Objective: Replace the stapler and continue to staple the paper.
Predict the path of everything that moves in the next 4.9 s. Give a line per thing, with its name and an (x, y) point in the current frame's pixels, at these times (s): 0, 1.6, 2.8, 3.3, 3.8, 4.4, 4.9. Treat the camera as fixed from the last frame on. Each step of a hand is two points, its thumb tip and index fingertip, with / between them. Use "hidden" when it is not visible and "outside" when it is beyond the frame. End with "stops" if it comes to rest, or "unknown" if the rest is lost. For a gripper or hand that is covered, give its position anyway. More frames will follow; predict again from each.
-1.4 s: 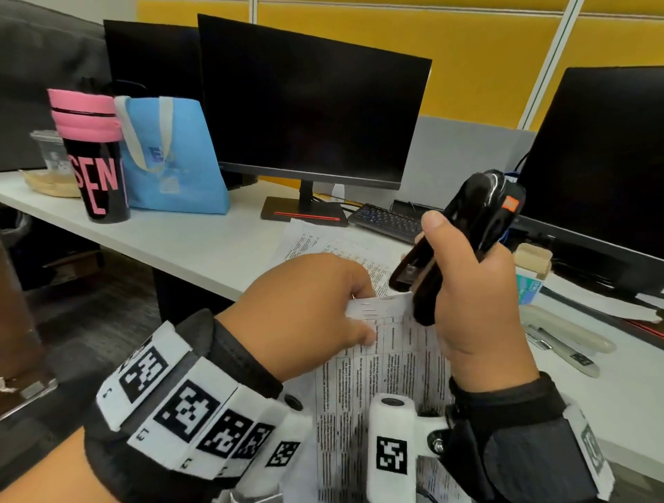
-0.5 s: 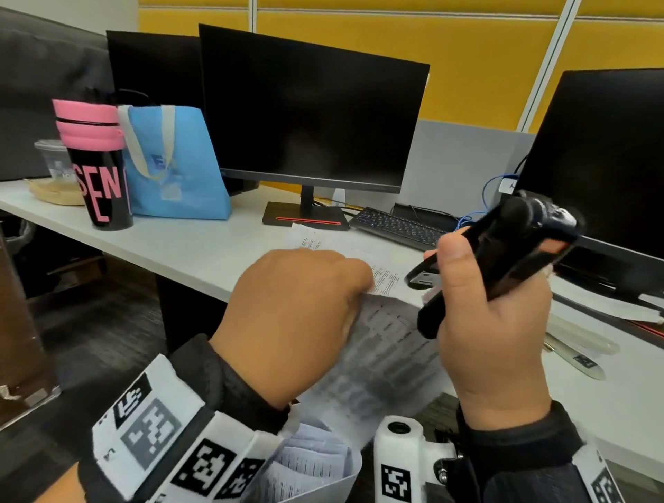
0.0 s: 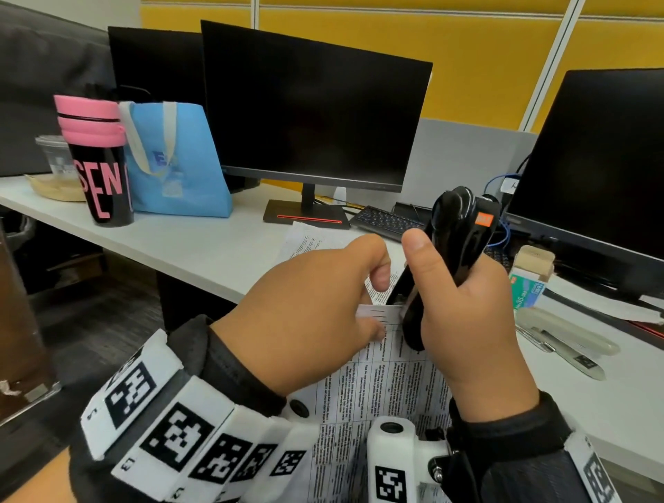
black stapler: (448, 254) hidden (538, 237) (546, 242) (460, 325) stops
set of printed sheets: (368, 394) hidden (379, 362) (356, 370) (323, 374) (292, 382) (281, 395)

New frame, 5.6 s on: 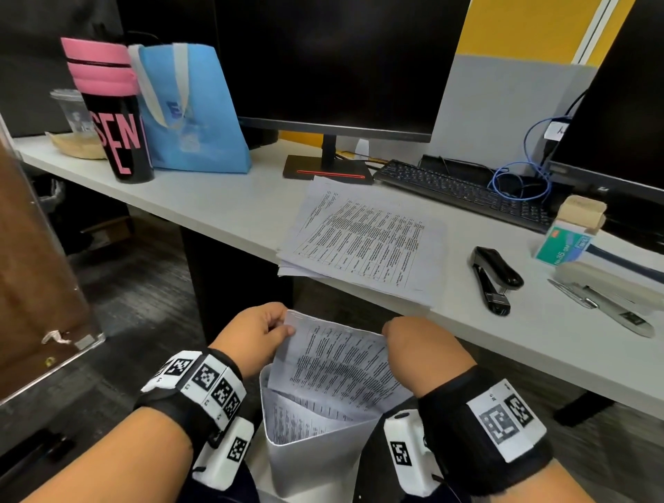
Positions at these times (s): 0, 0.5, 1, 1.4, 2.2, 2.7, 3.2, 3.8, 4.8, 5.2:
black stapler: (496, 278) (496, 278) (496, 278) (496, 278) (496, 278) (499, 272) (503, 266) (525, 253) (368, 331) (369, 329)
set of printed sheets: (334, 368) (334, 369) (323, 366) (327, 371) (341, 399) stops
set of printed sheets: (365, 241) (365, 241) (365, 241) (365, 241) (364, 234) (360, 248) (350, 267) (347, 270) (323, 220) (333, 220)
left hand: (293, 328)/(285, 335) (290, 330)/(292, 339) (279, 328)/(289, 317) (283, 337)/(286, 341) (323, 290)/(323, 309) (226, 233)/(321, 238) (323, 297)/(338, 285) (326, 293)/(343, 296) (322, 227)/(336, 206) (333, 230)/(347, 216)
right hand: (396, 340)/(383, 343) (391, 341)/(386, 344) (373, 329)/(360, 327) (380, 337)/(365, 331) (413, 280)/(394, 269) (449, 268)/(428, 269) (491, 267)/(499, 248) (502, 254)/(523, 250) (346, 261)/(331, 302) (352, 265)/(324, 288)

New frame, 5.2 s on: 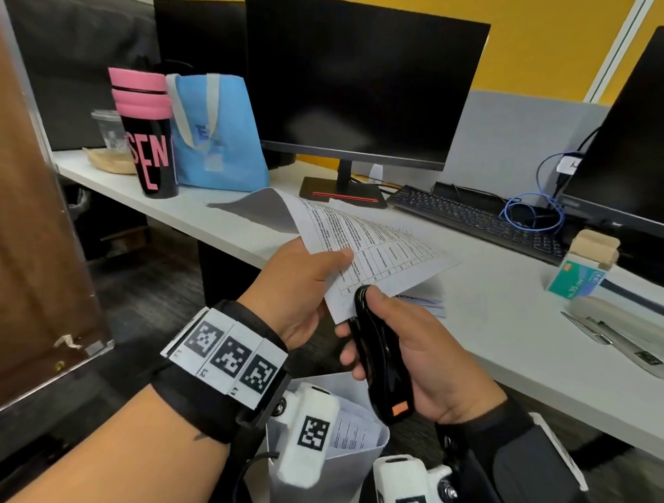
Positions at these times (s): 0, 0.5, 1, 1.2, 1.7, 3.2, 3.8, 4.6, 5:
black stapler: (381, 355) (392, 356) (408, 341) (411, 346) (415, 352) (394, 358) (413, 350) (404, 356) (392, 361)
set of printed sheets: (348, 244) (352, 233) (354, 249) (371, 262) (350, 270) (366, 267) (352, 267) (344, 256) (345, 262)
left hand: (348, 255)/(363, 242) (396, 307)/(396, 289) (365, 250)/(349, 234) (336, 292)/(361, 239) (333, 254)/(344, 279) (340, 296)/(358, 286) (324, 252)/(318, 284) (333, 279)/(353, 281) (326, 289)/(329, 292)
right hand: (366, 291)/(338, 311) (379, 279)/(349, 294) (397, 274)/(369, 293) (398, 281)/(368, 303) (405, 281)/(357, 320) (380, 291)/(359, 319) (410, 279)/(359, 316) (392, 287)/(355, 328) (376, 294)/(351, 336)

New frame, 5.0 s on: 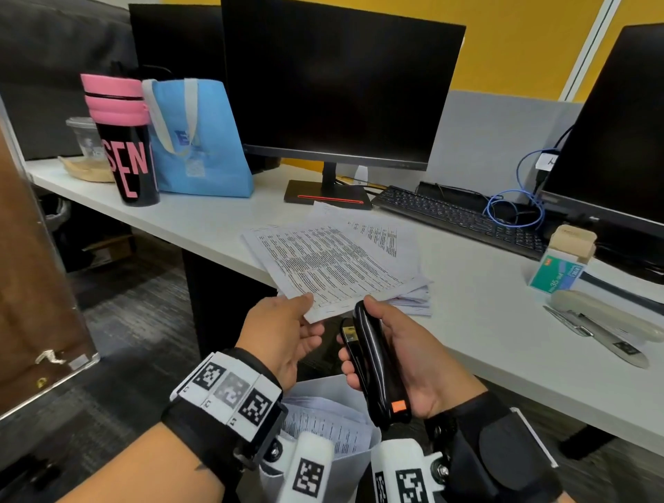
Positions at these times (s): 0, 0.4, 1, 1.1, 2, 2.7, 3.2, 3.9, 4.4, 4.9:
black stapler: (376, 363) (358, 364) (347, 360) (347, 362) (387, 361) (382, 364) (465, 301) stops
set of printed sheets: (330, 264) (332, 267) (331, 264) (331, 265) (323, 269) (326, 268) (318, 278) (342, 284) (343, 307) (335, 302)
left hand: (310, 293)/(314, 296) (327, 304)/(319, 315) (326, 296)/(334, 317) (341, 290)/(343, 318) (326, 340)/(340, 309) (307, 269)/(301, 295) (290, 286)/(272, 285) (324, 301)/(331, 259) (310, 318)/(327, 285) (282, 303)/(285, 285)
right hand: (359, 296)/(335, 340) (341, 297)/(319, 344) (337, 297)/(317, 336) (334, 300)/(315, 336) (374, 292)/(345, 342) (371, 296)/(339, 343) (441, 257)/(449, 283) (436, 233)/(435, 247) (415, 260)/(405, 286) (388, 315)/(381, 295)

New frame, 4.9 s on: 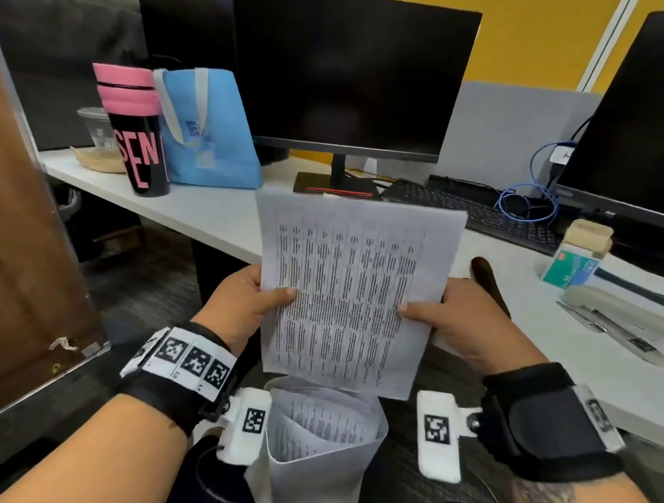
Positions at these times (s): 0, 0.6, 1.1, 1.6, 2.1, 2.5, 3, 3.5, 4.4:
set of printed sheets: (348, 292) (319, 357) (316, 368) (328, 378) (336, 405) stops
set of printed sheets: (385, 225) (385, 225) (385, 225) (385, 225) (385, 225) (359, 244) (360, 241) (365, 233) (365, 253)
left hand: (293, 294)/(296, 276) (263, 346)/(271, 335) (264, 345)/(268, 334) (282, 353)/(288, 349) (281, 348)/(291, 330) (306, 359)/(309, 347) (328, 335)/(335, 330) (326, 330)/(334, 326) (325, 287)/(333, 305)
right hand: (400, 307)/(393, 288) (371, 348)/(373, 355) (366, 360)/(356, 364) (379, 359)/(382, 361) (355, 359)/(350, 337) (386, 287)/(383, 253) (404, 290)/(400, 266) (412, 261)/(400, 255) (416, 283)/(440, 245)

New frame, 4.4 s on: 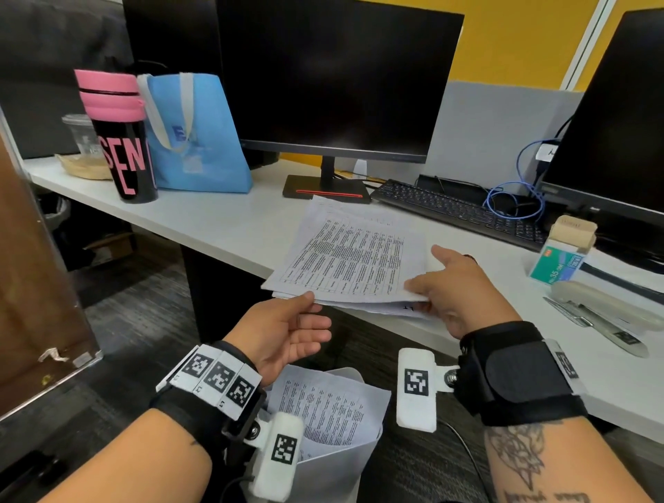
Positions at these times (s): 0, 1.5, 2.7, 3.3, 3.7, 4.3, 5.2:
black stapler: hidden (482, 253) (360, 369) (363, 361) (386, 358) (380, 360) (359, 365)
set of printed sheets: (351, 255) (351, 277) (326, 262) (328, 261) (328, 266) (326, 261) (323, 269)
left hand: (313, 290)/(321, 308) (327, 298)/(338, 302) (355, 297)/(362, 319) (346, 293)/(355, 319) (315, 323)/(337, 286) (314, 275)/(306, 301) (320, 304)/(312, 321)
right hand: (404, 283)/(427, 245) (460, 238)/(459, 246) (345, 318)/(327, 346) (350, 310)/(329, 337) (370, 301)/(351, 339) (363, 305)/(343, 345) (341, 314)/(325, 350)

